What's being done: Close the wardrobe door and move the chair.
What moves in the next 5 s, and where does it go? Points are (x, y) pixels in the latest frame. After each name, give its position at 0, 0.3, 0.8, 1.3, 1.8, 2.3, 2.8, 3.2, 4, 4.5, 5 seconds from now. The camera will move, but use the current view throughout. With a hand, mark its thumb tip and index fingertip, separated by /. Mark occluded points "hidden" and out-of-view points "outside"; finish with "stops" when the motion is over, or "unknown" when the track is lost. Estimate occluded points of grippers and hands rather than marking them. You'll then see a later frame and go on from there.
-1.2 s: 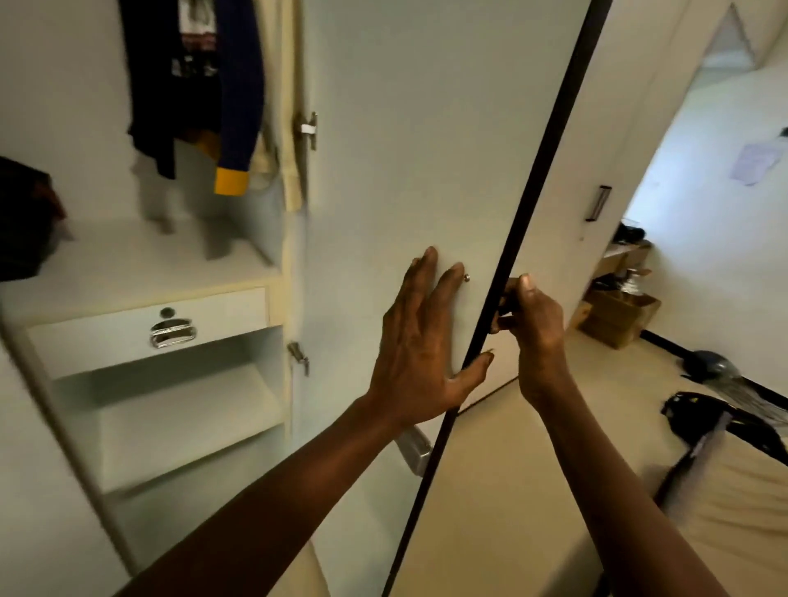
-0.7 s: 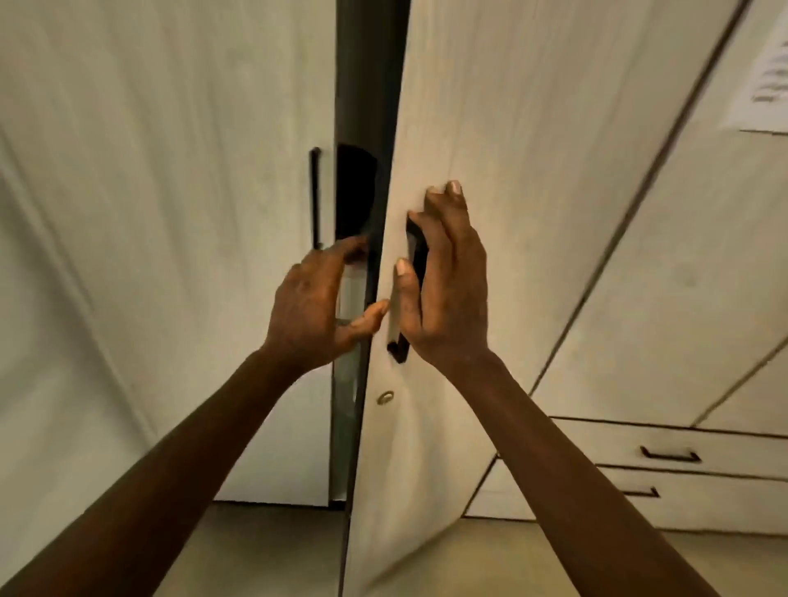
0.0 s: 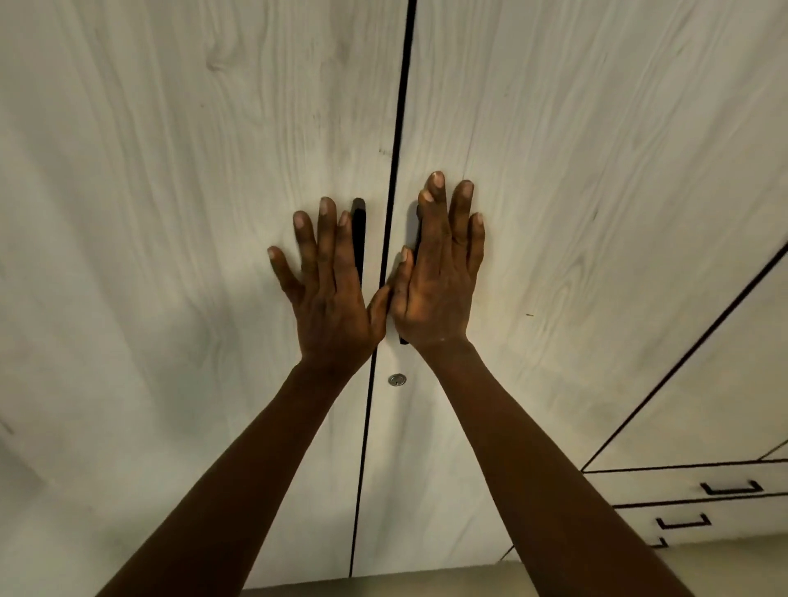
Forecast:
light wood wardrobe door with keyhole: (542, 259) (564, 271) (581, 416) hidden hidden hidden hidden hidden hidden hidden hidden
left hand: (384, 266)/(331, 215) (390, 271)/(334, 221) outside unknown
right hand: (417, 244)/(440, 192) (416, 263)/(445, 204) outside unknown

